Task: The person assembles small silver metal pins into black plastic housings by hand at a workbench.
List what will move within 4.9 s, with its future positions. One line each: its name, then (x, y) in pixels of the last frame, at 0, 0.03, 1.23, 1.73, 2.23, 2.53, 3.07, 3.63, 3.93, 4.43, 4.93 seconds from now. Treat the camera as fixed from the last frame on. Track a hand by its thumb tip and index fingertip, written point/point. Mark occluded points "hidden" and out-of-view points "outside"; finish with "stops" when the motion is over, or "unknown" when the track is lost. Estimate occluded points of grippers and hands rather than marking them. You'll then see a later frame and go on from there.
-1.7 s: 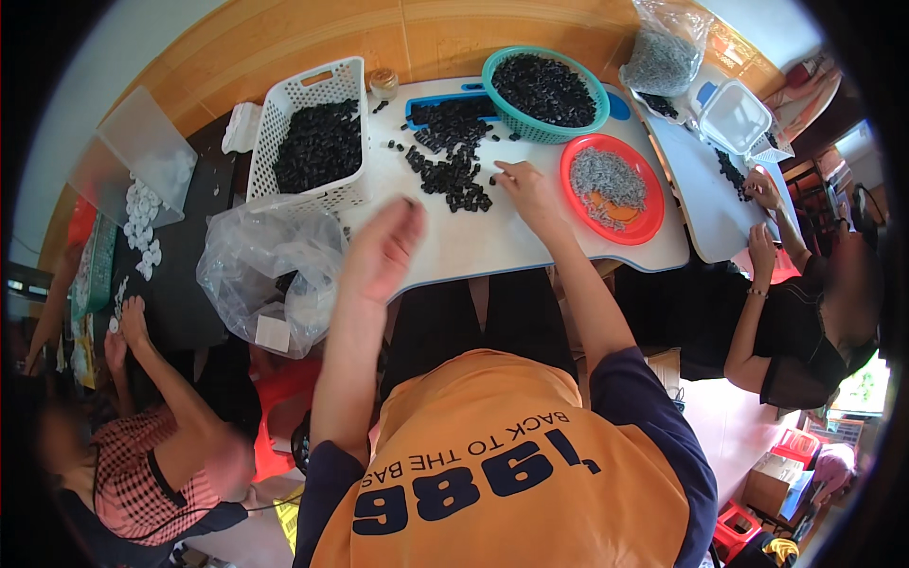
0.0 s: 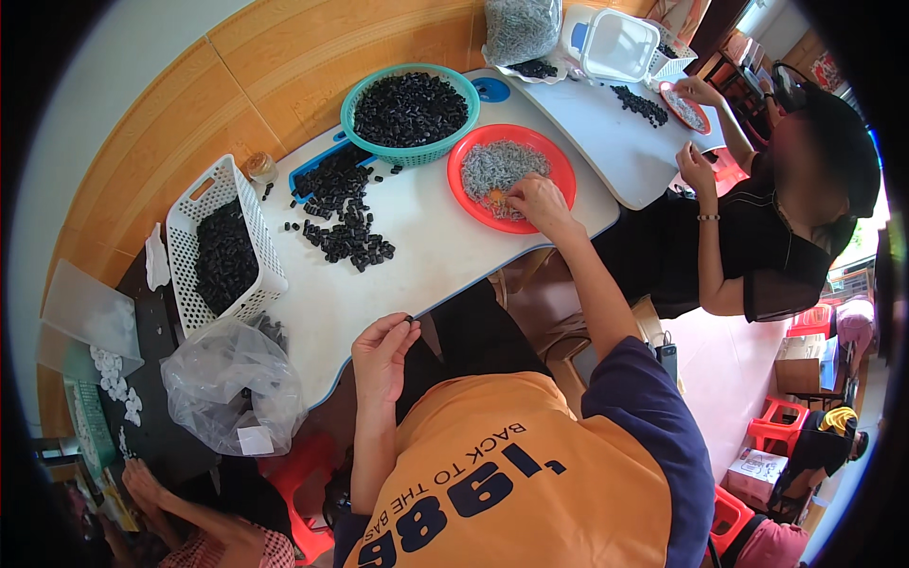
black plastic housing: (411, 318) (411, 318) (421, 321) (399, 344) (384, 315) (385, 317) (386, 320) (395, 325) (394, 323) (400, 325) (394, 330)
small black plastic insert: hidden hidden hidden (370, 202) (379, 269) (376, 317) (377, 324) hidden hidden hidden hidden
left hand: (402, 327)/(402, 316) (402, 327)/(401, 316) (408, 346)/(411, 334) (383, 355)/(385, 342) (365, 329)/(365, 316) (364, 333)/(363, 321) (363, 336)/(364, 324) (369, 337)/(367, 317) (374, 343)/(375, 322) (379, 345)/(385, 334) (368, 342)/(373, 341)
right hand: (511, 201)/(514, 196) (510, 201)/(514, 196) (418, 337)/(409, 322) (371, 205)/(373, 201) (381, 263)/(373, 258) (381, 318)/(371, 312) (384, 331)/(379, 323) (386, 350)/(366, 332) (389, 352)/(369, 332) (389, 354)/(374, 339) (381, 357)/(369, 342)

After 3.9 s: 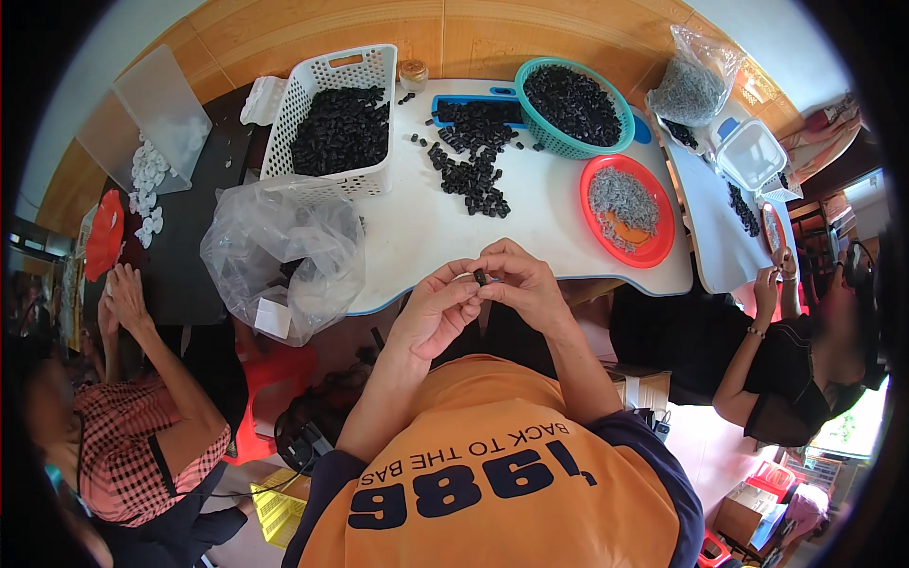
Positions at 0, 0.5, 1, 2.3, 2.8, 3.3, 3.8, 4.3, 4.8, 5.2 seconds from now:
black plastic housing: (480, 275) (483, 281) (474, 282) (479, 302) (473, 290) (473, 283) (471, 281) (471, 286) (472, 288) (474, 298)
left hand: (467, 281)/(475, 263) (471, 285)/(480, 278) (459, 278)/(463, 279) (468, 299)/(476, 293) (459, 289)/(468, 281) (458, 282)/(465, 281) (455, 280)/(461, 281) (457, 285)/(461, 281) (461, 293)/(464, 285) (463, 297)/(463, 284)
right hand: (479, 296)/(471, 268) (478, 298)/(471, 277) (466, 297)/(461, 278) (477, 320)/(465, 292) (470, 305)/(470, 276) (486, 294)/(484, 277) (485, 293)/(483, 278) (481, 296)/(479, 281) (479, 306)/(471, 279) (474, 316)/(463, 292)

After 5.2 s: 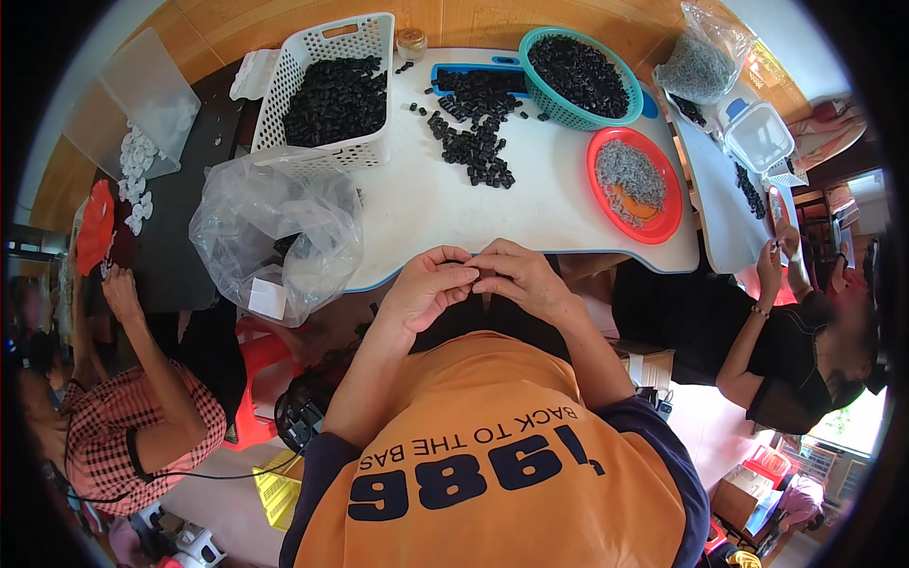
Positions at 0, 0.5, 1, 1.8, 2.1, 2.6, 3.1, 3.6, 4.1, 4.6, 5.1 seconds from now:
black plastic housing: (479, 273) (478, 267) (476, 276) (452, 211) hidden hidden hidden hidden hidden hidden hidden
black plastic housing: hidden hidden hidden hidden hidden (524, 204) (503, 248) (503, 250) (512, 245) (512, 254) (497, 278)
left hand: (466, 271)/(467, 257) (468, 274)/(472, 264) (467, 282)/(474, 272) (434, 209)/(441, 198) (351, 112)/(369, 103) (503, 208)/(505, 203) (492, 250)/(496, 239) (491, 252)/(495, 244) (500, 251)/(504, 239) (501, 265)/(505, 249) (488, 281)/(494, 270)
right hand: (478, 291)/(466, 266) (481, 284)/(473, 260) (480, 295)/(471, 266) (521, 172)/(513, 155) (521, 124)/(517, 116) (529, 214)/(535, 176) (634, 225)/(635, 219) (619, 201)/(620, 196) (603, 217)/(603, 211) (526, 262)/(524, 248) (506, 245)/(495, 233)

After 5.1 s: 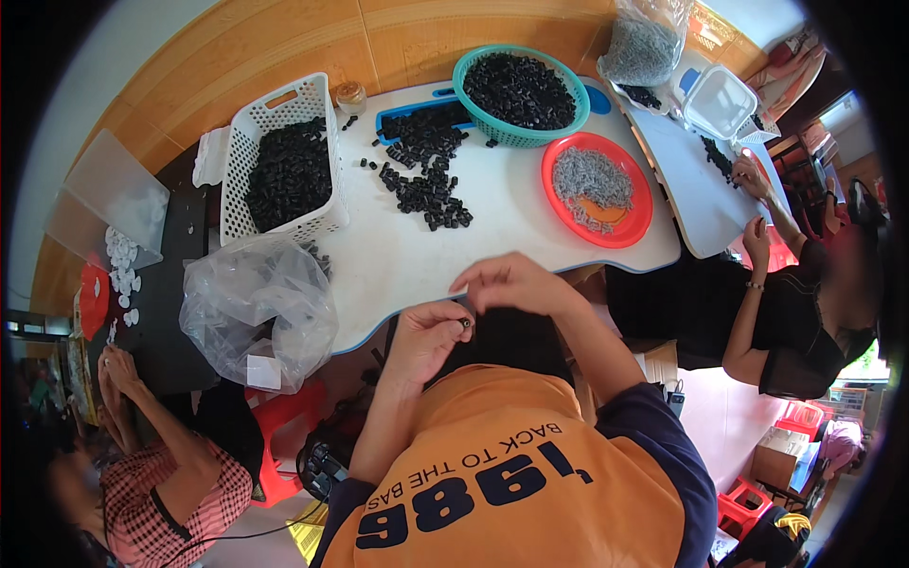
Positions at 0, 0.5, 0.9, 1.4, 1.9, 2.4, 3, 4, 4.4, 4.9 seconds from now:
black plastic housing: (464, 322) (438, 313) (429, 280) (430, 284) (443, 312) (443, 304) (445, 314) (440, 321) stops
small black plastic insert: hidden (453, 189) (453, 262) (436, 282) hidden hidden hidden hidden hidden hidden
left hand: (456, 327)/(460, 316) (428, 316)/(431, 306) (418, 288)/(422, 275) (419, 291)/(423, 275) (429, 301)/(438, 279) (431, 311)/(437, 295) (433, 318)/(438, 309) (430, 322)/(433, 314) stops
right hand: (469, 287)/(458, 277) (460, 193)/(456, 187) (459, 265)/(450, 256) (445, 291)/(436, 278) (441, 322)/(429, 301) (444, 323)/(431, 298) (448, 331)/(433, 305) (442, 339)/(427, 316) stops

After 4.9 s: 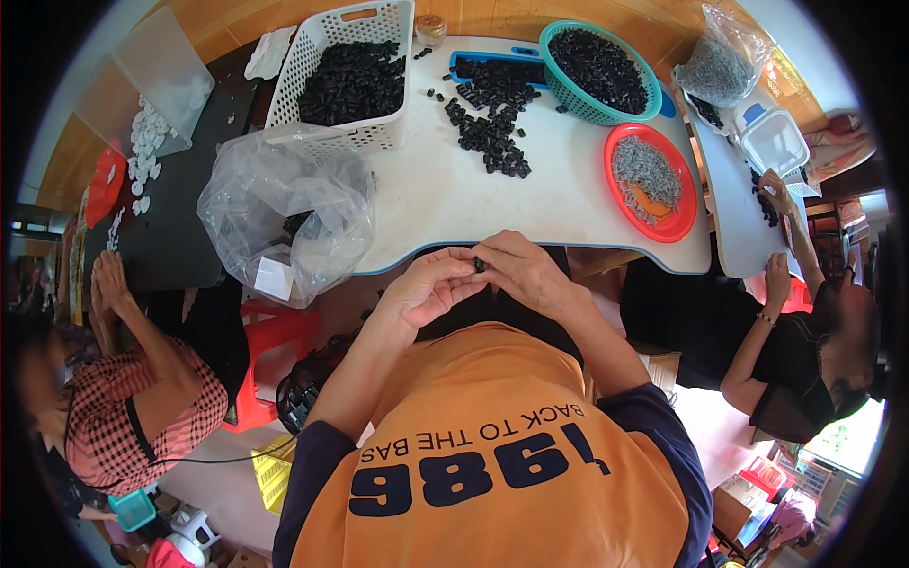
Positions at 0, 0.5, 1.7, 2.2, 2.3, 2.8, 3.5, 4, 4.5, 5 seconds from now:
black plastic housing: hidden hidden (512, 203) (512, 229) (512, 230) (509, 236) (509, 235) (527, 233) (517, 234) (519, 239)
left hand: (466, 262)/(472, 256) (476, 259)/(478, 253) (501, 202)/(502, 186) (501, 225)/(505, 220) (501, 226)/(506, 221) (501, 230)/(503, 226) (499, 233)/(502, 224) (510, 233)/(521, 223) (501, 235)/(511, 224) (508, 241)/(516, 230)
right hand: (482, 282)/(476, 256) (484, 278)/(478, 253) (519, 201)/(516, 190) (639, 194)/(639, 189) (637, 196)/(636, 191) (638, 197)/(636, 193) (634, 190)/(635, 194) (551, 230)/(554, 226) (534, 236)/(538, 231) (530, 240)/(533, 236)

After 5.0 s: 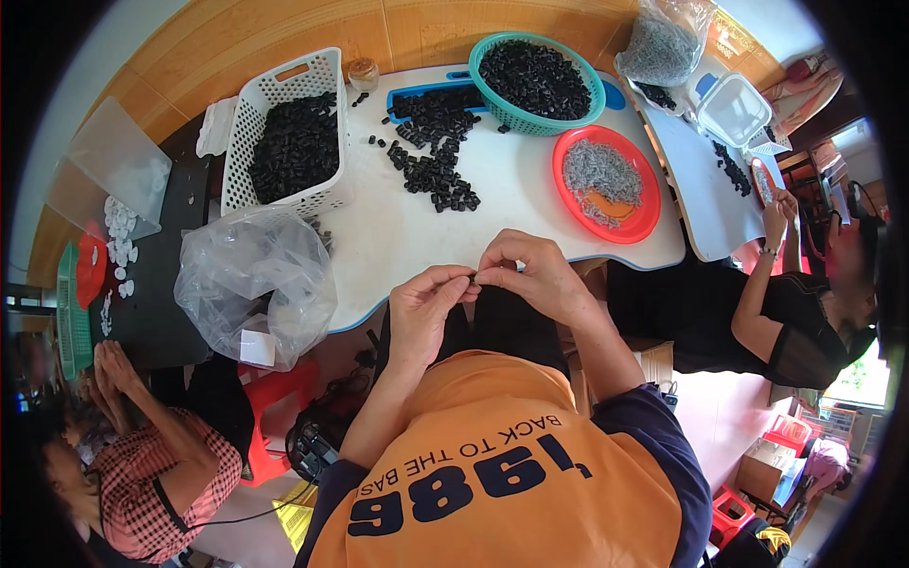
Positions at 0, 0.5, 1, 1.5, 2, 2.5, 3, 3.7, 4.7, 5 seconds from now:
black plastic housing: (472, 278) (459, 287) (437, 272) (439, 260) (443, 271) (456, 297) (467, 312) (469, 299) hidden hidden
small black plastic insert: hidden hidden (458, 170) (456, 250) (449, 268) hidden hidden hidden hidden hidden
left hand: (461, 282)/(468, 270) (445, 289)/(455, 281) (427, 280)/(432, 265) (428, 271)/(431, 253) (433, 284)/(434, 266) (444, 304)/(449, 288) (453, 312)/(456, 288) (459, 303)/(467, 294) (298, 174)/(322, 156) (411, 219)/(416, 203)
right hand: (481, 279)/(485, 273) (469, 216)/(459, 213) (463, 174)/(462, 167) (460, 248)/(451, 240) (454, 269)/(446, 261) (462, 308)/(461, 297) (463, 328)/(452, 304) (466, 318)/(457, 296) (476, 190)/(475, 181) (473, 191)/(468, 185)

